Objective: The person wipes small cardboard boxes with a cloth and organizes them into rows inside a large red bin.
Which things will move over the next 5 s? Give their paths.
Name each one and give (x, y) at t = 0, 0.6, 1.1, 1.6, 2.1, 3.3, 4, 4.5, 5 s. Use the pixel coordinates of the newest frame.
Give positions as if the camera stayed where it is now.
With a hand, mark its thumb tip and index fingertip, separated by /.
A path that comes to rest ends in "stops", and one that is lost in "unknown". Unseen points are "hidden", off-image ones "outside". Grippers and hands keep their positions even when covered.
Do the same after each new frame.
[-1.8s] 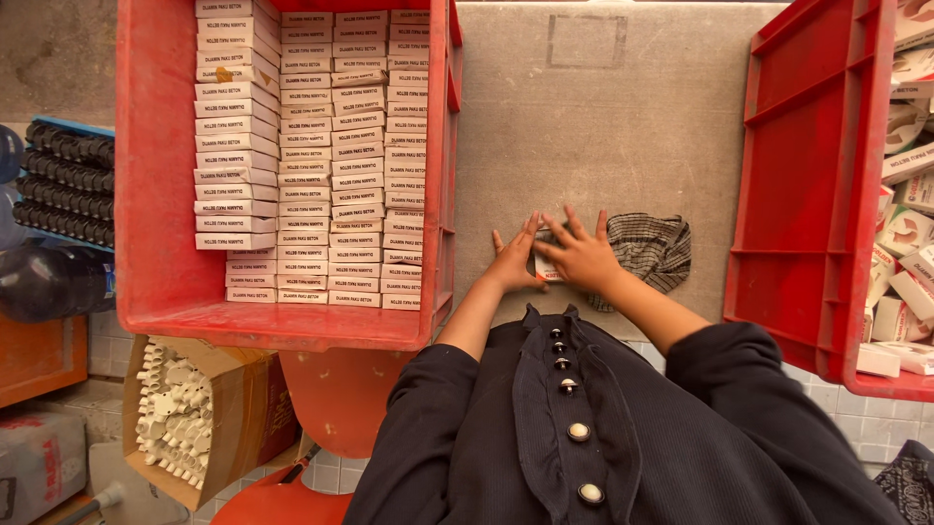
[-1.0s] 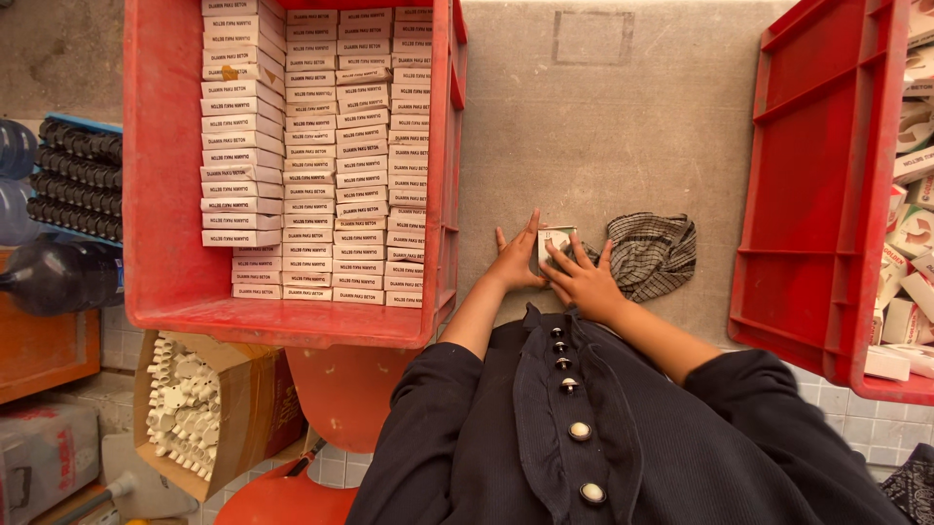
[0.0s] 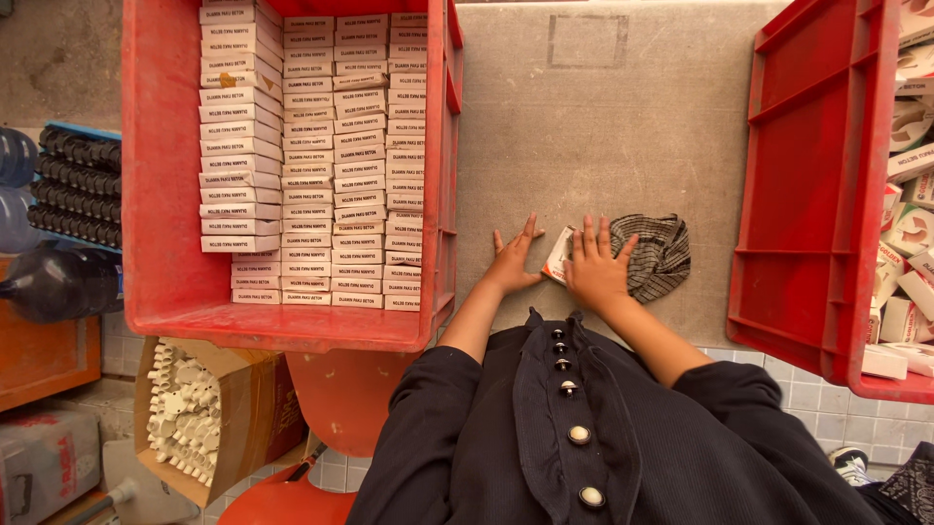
small white cardboard box: (563, 258) (565, 267) (567, 261) (564, 257) (554, 250) (546, 247) stops
left hand: (542, 281)/(532, 213) (547, 292)/(565, 219) (551, 290)/(560, 215) (552, 287)/(554, 211) (553, 282)/(542, 205) (553, 284)/(533, 206) stops
right hand: (564, 262)/(574, 232) (565, 262)/(556, 239) (561, 285)/(548, 263) (601, 284)/(589, 260) (575, 267)/(563, 253) (550, 275)/(540, 260) (574, 262)/(566, 265) (564, 268)/(555, 270) (559, 257)/(543, 249)

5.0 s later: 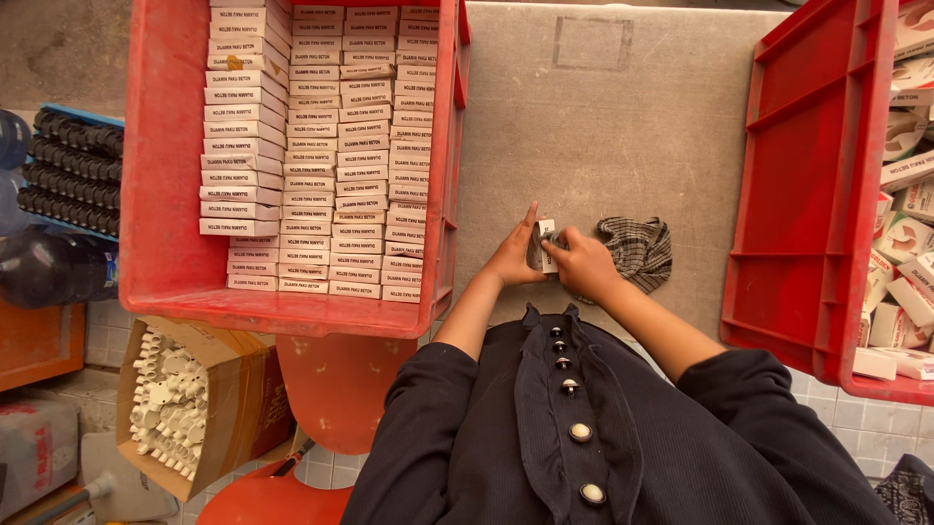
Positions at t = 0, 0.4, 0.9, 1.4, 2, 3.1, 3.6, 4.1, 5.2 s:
dark plaid cloth: (632, 252) (634, 255) (631, 256) (633, 257) (625, 271) (631, 253) stops
left hand: (546, 280)/(535, 201) (546, 279)/(535, 201) (548, 279)/(536, 203) (555, 282)/(543, 207) (539, 290)/(555, 215) (540, 289)/(540, 212) (540, 286)/(539, 210) stops
right hand: (556, 251)/(541, 244) (558, 245)/(542, 226) (545, 251)/(541, 221) (550, 236)/(552, 209) (637, 237)/(631, 233) (560, 269)/(550, 240) (549, 266)/(536, 235) (549, 254)/(532, 230) (544, 268)/(531, 251)

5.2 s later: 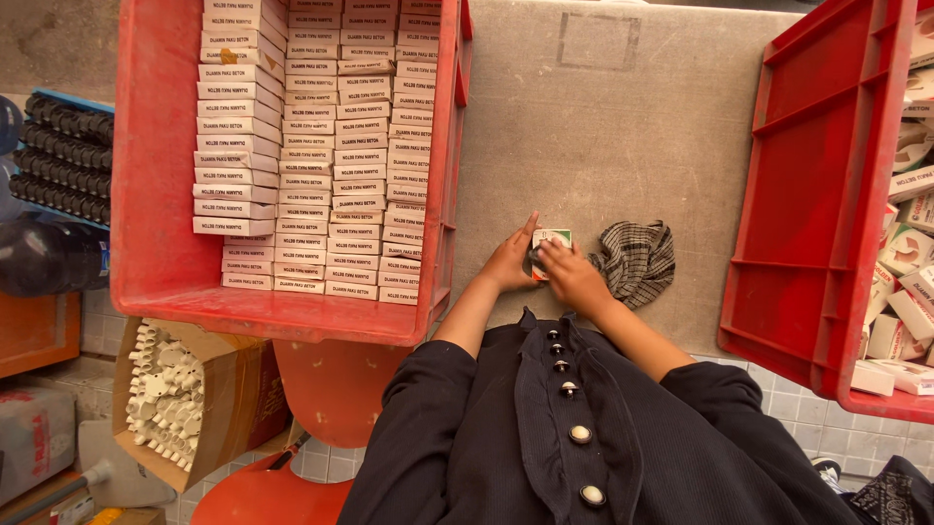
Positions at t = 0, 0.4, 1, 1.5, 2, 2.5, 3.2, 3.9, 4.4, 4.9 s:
small white cardboard box: (550, 252) (545, 257) (545, 253) (550, 254) (555, 253) (564, 246) (575, 247) (580, 247) (566, 254) (549, 248)
left hand: (539, 287)/(534, 211) (541, 288)/(536, 211) (540, 281)/(533, 211) (542, 284)/(535, 210) (545, 286)/(537, 212) (557, 283)/(556, 204) (570, 284)/(572, 203) (583, 281)/(581, 199) (547, 234)/(521, 212) (552, 250)/(513, 243)
right hand: (545, 271)/(531, 253) (543, 257)/(537, 225) (542, 264)/(538, 230) (545, 262)/(547, 225) (552, 274)/(540, 249) (582, 277)/(554, 264) (599, 273)/(568, 262) (627, 291)/(597, 281) (574, 286)/(583, 265) (555, 240)/(572, 224)

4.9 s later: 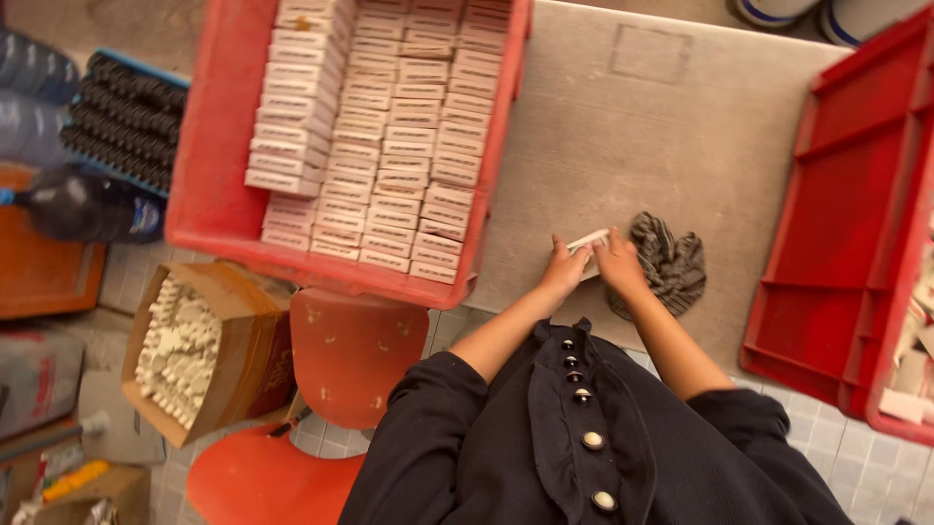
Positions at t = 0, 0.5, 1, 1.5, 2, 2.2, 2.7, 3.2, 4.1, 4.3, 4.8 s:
small white cardboard box: (587, 248) (460, 192) (339, 181) (289, 217) (284, 199) (278, 195) (272, 190) (280, 182) (295, 201) stops
left hand: (592, 247)/(552, 238) (466, 209)/(434, 153) (319, 180)/(346, 185) (253, 197)/(229, 189) (237, 160)/(250, 173) (239, 159)/(250, 172) (268, 203)/(272, 201) (272, 237)/(287, 186) (781, 159)/(771, 138) outside outside
right hand: (594, 241)/(611, 230) (449, 208)/(441, 156) (335, 181)/(315, 143) (311, 213)/(324, 201) (302, 192)/(325, 197) (293, 198)/(318, 195) (331, 232)/(290, 195) (328, 230)/(282, 197) (770, 193)/(794, 156) outside outside

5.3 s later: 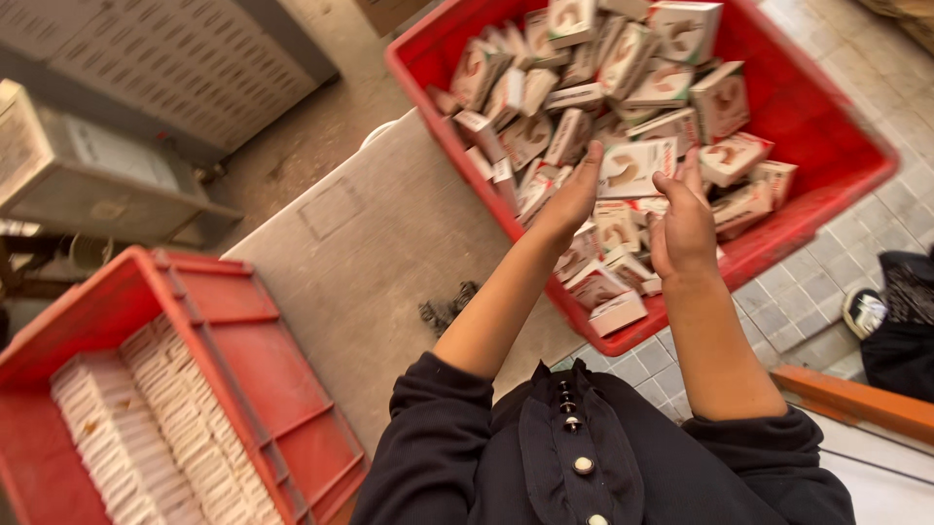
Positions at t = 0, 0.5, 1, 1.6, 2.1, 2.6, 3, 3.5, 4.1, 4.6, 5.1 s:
small white cardboard box: (636, 168) (348, 360) (367, 386) (391, 376) stops
dark plaid cloth: (452, 311) (452, 311) (473, 324) (470, 320) (472, 322) (472, 324) (470, 324) (469, 324) (468, 324) (470, 325) (480, 325)
left hand: (600, 145)/(596, 157) (300, 378)/(340, 367) (393, 408)/(351, 363) (410, 398)/(371, 350) (411, 399)/(374, 350) (411, 404)/(367, 347) (409, 404)/(357, 351) (408, 401)/(357, 350) (406, 400)/(358, 350) (408, 399)/(360, 349) (414, 404)/(371, 344)
right hand: (658, 174)/(696, 150) (355, 367)/(354, 319) (412, 351)/(393, 324) (429, 365)/(392, 355) (424, 361)/(389, 356) (418, 359)/(385, 354) (424, 365)/(387, 374) (421, 369)/(389, 376) (408, 369)/(380, 364) (426, 371)/(392, 378) (456, 361)/(419, 351)

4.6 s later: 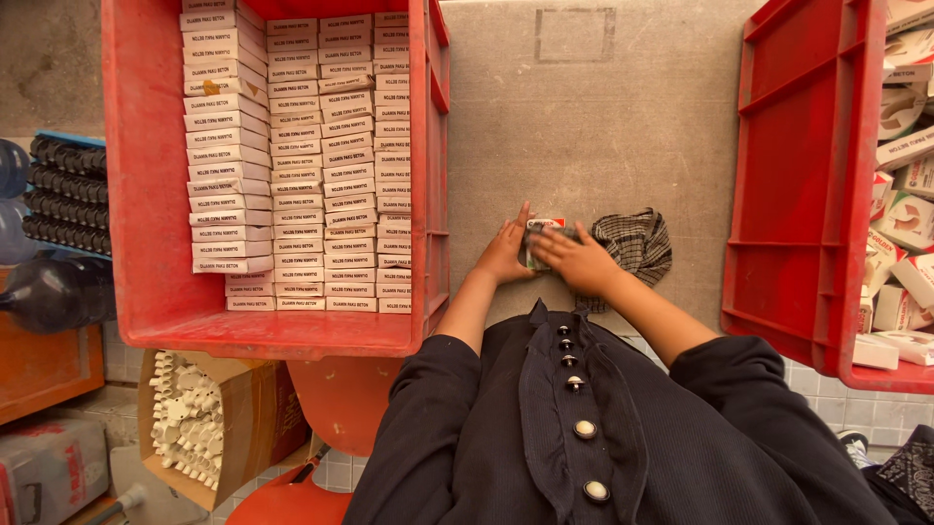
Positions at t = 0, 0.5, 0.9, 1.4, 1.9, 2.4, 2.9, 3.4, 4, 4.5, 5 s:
small white cardboard box: (544, 244) (552, 247) (563, 242) (565, 239) (564, 240) (553, 249) (543, 245) stops
left hand: (536, 276)/(526, 201) (545, 285)/(555, 206) (555, 272)/(572, 203) (561, 276)/(558, 198) (558, 274)/(556, 194) (544, 274)/(564, 207) (540, 283)/(539, 207) (530, 276)/(535, 202) (526, 274)/(533, 199) (534, 269)/(523, 197) (535, 270)/(524, 198)
right hand: (578, 265)/(533, 248) (610, 275)/(587, 243) (583, 275)/(556, 265) (598, 279)/(559, 272) (593, 279)/(560, 269) (638, 238)/(610, 214) (573, 272)/(541, 245) (578, 269)/(542, 240) (560, 280)/(528, 266) (561, 281)/(533, 266) (556, 270)/(528, 255)

